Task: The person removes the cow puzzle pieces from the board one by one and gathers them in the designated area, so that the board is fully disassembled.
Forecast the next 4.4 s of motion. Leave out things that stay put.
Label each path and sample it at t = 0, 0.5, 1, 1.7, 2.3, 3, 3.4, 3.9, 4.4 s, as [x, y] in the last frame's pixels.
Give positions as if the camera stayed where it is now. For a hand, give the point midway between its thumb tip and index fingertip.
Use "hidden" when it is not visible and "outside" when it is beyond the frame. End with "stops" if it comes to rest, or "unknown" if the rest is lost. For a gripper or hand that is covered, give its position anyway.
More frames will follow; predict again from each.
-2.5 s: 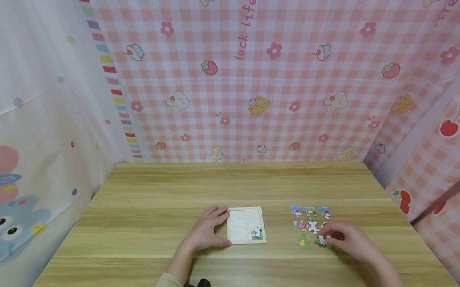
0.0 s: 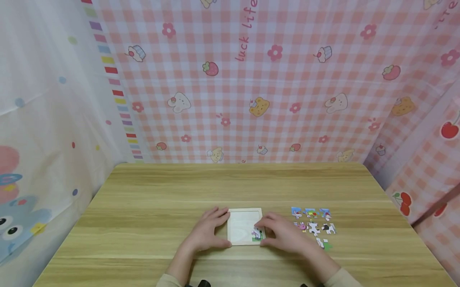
corner puzzle piece with cow udder and grass: [257, 234] [257, 235] [257, 235] [256, 234] [258, 233] [298, 228] [317, 231] [339, 242] [340, 242]
right hand: [254, 232] [253, 232] [252, 233] [252, 231] [254, 226] [291, 220] [312, 223] [331, 232] [333, 233]

